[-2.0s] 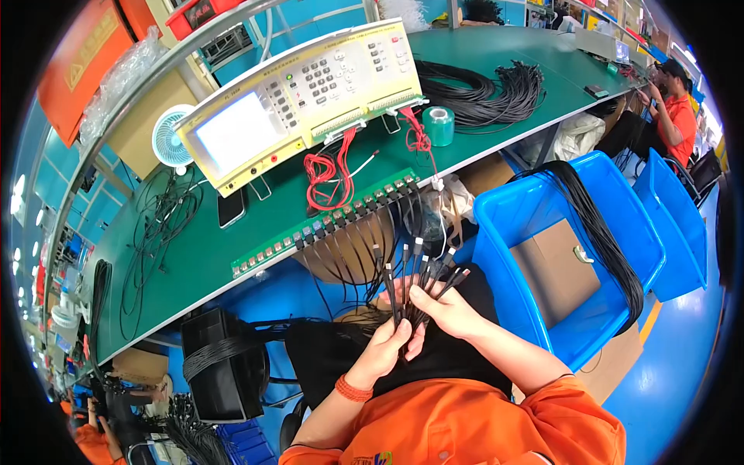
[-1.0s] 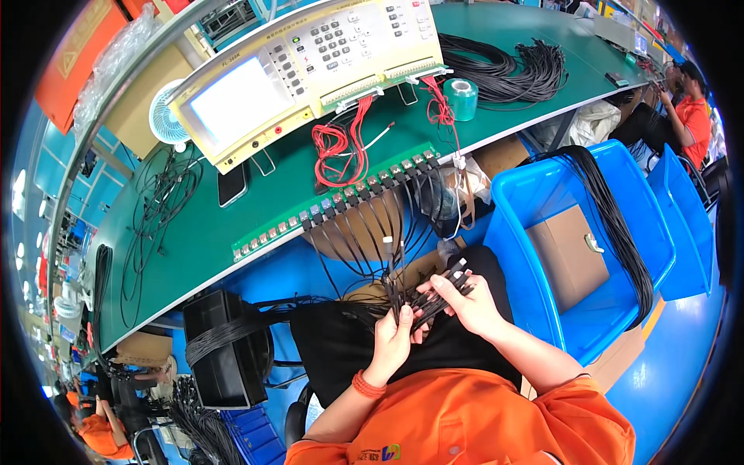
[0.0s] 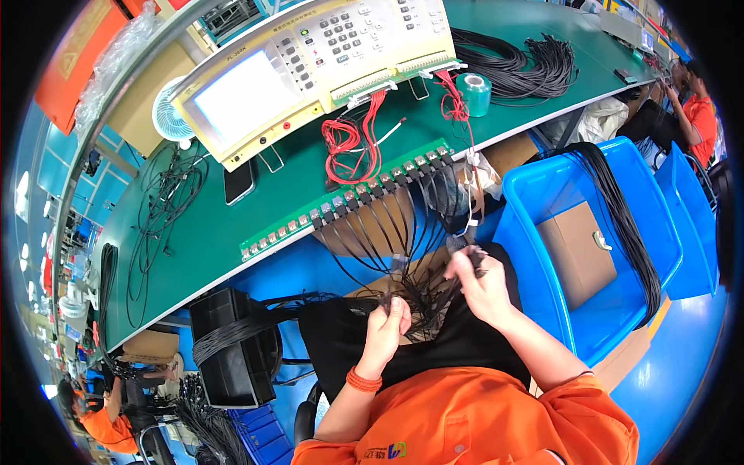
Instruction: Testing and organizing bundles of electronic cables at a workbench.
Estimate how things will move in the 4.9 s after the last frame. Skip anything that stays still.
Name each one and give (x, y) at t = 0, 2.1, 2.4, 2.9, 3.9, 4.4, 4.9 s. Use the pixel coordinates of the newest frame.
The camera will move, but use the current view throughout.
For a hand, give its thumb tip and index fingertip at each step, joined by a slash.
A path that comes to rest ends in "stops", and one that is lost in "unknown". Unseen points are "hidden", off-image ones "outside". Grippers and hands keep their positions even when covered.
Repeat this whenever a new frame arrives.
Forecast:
bundle of black USB cables: (416, 293) (408, 304) (396, 315) (402, 318) (401, 325) (403, 329) (413, 333)
white test cable: (470, 207) (476, 174) (574, 170) (476, 231) (459, 237) (461, 239) (465, 245)
left hand: (396, 296)/(408, 316) (415, 314)/(426, 320) (408, 322)/(419, 322) (411, 324)/(421, 327) (414, 329)/(413, 333) (417, 331)/(421, 329) (426, 334)/(427, 326)
right hand: (456, 256)/(455, 270) (502, 184)/(485, 180) (623, 185)/(618, 182) (499, 309)/(499, 308) (438, 330)/(436, 323) (441, 331)/(438, 326) (443, 340)/(441, 335)

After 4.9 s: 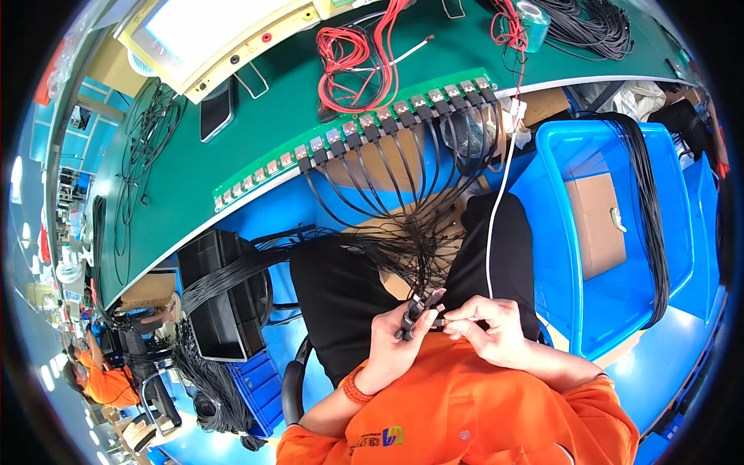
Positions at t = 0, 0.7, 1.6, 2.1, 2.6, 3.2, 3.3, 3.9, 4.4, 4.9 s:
bundle of black USB cables: (417, 307) (430, 315) (430, 314) (436, 316) (431, 321) (434, 323) (435, 325) (445, 320) (418, 298) (424, 307)
white test cable: (495, 209) (503, 207) (498, 206) (499, 198) (491, 201) (485, 198) (497, 200) (499, 205) (512, 192) (481, 183)
left hand: (433, 312)/(434, 299) (444, 324)/(445, 324) (449, 321)/(455, 306) (450, 327)/(444, 338) (451, 337)/(442, 347) (446, 336)/(449, 336) (450, 342)/(446, 348) (458, 333)/(461, 341) (426, 305)/(428, 314) (447, 320)/(441, 317)
right hand: (452, 322)/(450, 317) (466, 324)/(463, 317) (463, 327)/(463, 324) (476, 315)/(471, 307) (474, 332)/(475, 326) (465, 316)/(461, 310) (468, 325)/(464, 316) (468, 327)/(475, 324) (541, 263)/(546, 267) (443, 297)/(440, 289)

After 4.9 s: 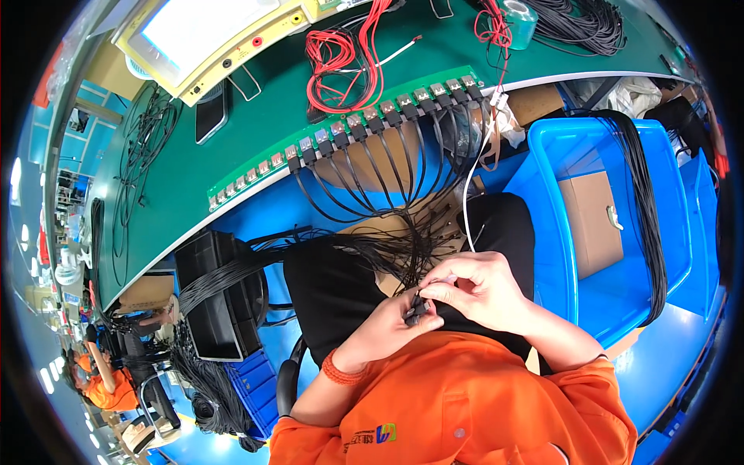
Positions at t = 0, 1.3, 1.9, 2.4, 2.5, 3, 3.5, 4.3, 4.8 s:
bundle of black USB cables: (415, 305) (404, 292) (415, 305) (419, 321) (421, 322) (433, 325) (433, 327) (433, 328) (437, 340)
white test cable: (468, 180) (479, 190) (476, 201) (486, 203) (481, 202) (499, 206) (486, 204) (494, 195) (478, 202)
left hand: (438, 317)/(432, 315) (423, 294)/(419, 297) (433, 306)/(430, 302) (436, 321)/(436, 327) (437, 325)/(438, 328) (450, 329)/(448, 329) (443, 328)/(443, 324) (451, 337)/(453, 342) (449, 350)/(455, 367)
right hand: (432, 294)/(430, 286) (454, 306)/(454, 297) (450, 321)/(456, 316) (454, 315)/(451, 312) (455, 319)/(454, 315) (466, 324)/(464, 318) (467, 324)/(464, 318) (500, 283)/(505, 284) (459, 330)/(459, 323)

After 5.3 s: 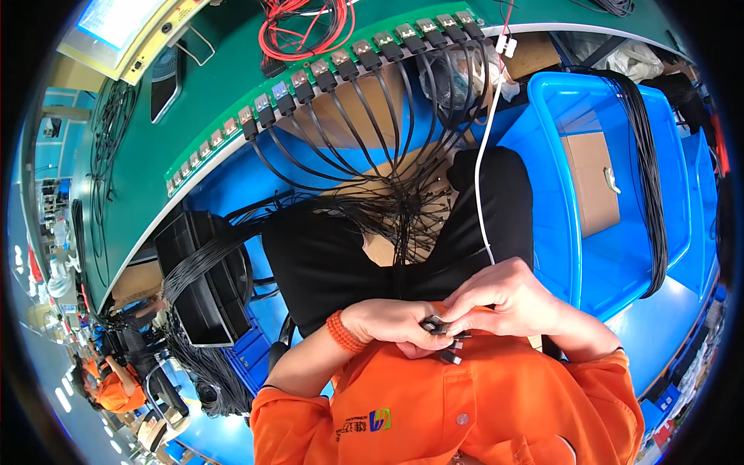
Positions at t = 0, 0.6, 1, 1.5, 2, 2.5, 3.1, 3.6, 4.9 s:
bundle of black USB cables: (437, 328) (448, 310) (449, 310) (451, 325) (442, 318) (448, 317) (450, 329) stops
white test cable: (479, 163) (497, 170) (512, 174) (512, 175) (518, 170) (513, 172) (521, 180) (495, 174) (513, 175)
left hand: (451, 340)/(446, 356) (459, 312)/(450, 314) (452, 310)/(447, 298) (466, 333)/(461, 331) (460, 330)/(449, 346) (464, 320)/(467, 310) (466, 338)/(458, 343) (463, 339)/(444, 356) (462, 339)/(444, 349)
right hand: (460, 326)/(457, 316) (480, 304)/(478, 301) (476, 308)/(476, 307) (470, 319)/(471, 318) (474, 310)/(473, 306) (474, 309)/(474, 309) (467, 322)/(467, 323) (464, 318)/(463, 313) (465, 326)/(465, 317)

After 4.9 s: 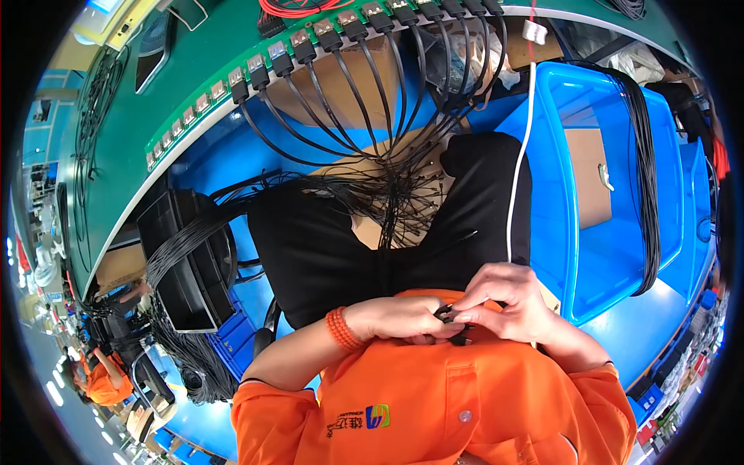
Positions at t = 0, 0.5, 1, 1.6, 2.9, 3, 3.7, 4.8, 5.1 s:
bundle of black USB cables: (445, 315) (423, 301) (372, 179) (379, 148) (374, 158) (382, 164) (376, 167) (367, 158) (370, 160)
white test cable: (520, 160) (508, 154) (549, 82) (507, 75) stops
left hand: (459, 329)/(440, 339) (460, 325)/(461, 333) (362, 194)/(342, 176) (259, 90)/(294, 98) (306, 148)/(316, 136) (285, 157)/(271, 141) unknown
right hand: (464, 315)/(465, 307) (452, 318)/(454, 320) (543, 156)/(556, 154) (493, 24)/(458, 41) (459, 112)/(449, 109) (457, 114)/(447, 118) (472, 99)/(459, 89) (495, 86)/(483, 103) (493, 91)/(479, 104)

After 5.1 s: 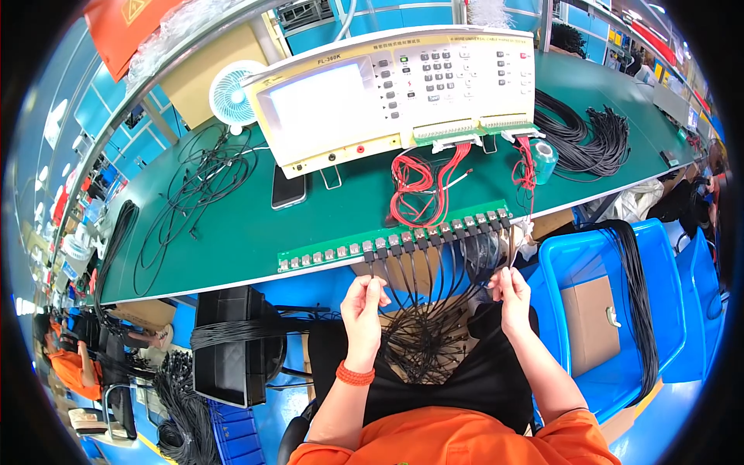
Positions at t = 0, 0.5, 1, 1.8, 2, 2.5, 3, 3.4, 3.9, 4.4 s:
bundle of black USB cables: (425, 312) (427, 311) (428, 310) (438, 308) (435, 307) (424, 311) (415, 313) (408, 315) (421, 316) (420, 337)
left hand: (375, 281)/(383, 284) (397, 282)/(401, 278) (409, 259)/(413, 264) (373, 290)/(388, 300) (376, 292)/(389, 301) (377, 293)/(389, 299) (378, 296)/(390, 301) (378, 298)/(390, 302) (401, 305)/(402, 304) (321, 309)/(330, 324)
right hand: (504, 270)/(495, 279) (499, 273)/(492, 278) (495, 271)/(485, 269) (500, 245)/(503, 223) (488, 245)/(490, 224) (454, 257)/(453, 234) (425, 264)/(421, 242) (405, 271)/(402, 251) (437, 317)/(438, 304) (416, 382)/(418, 380)

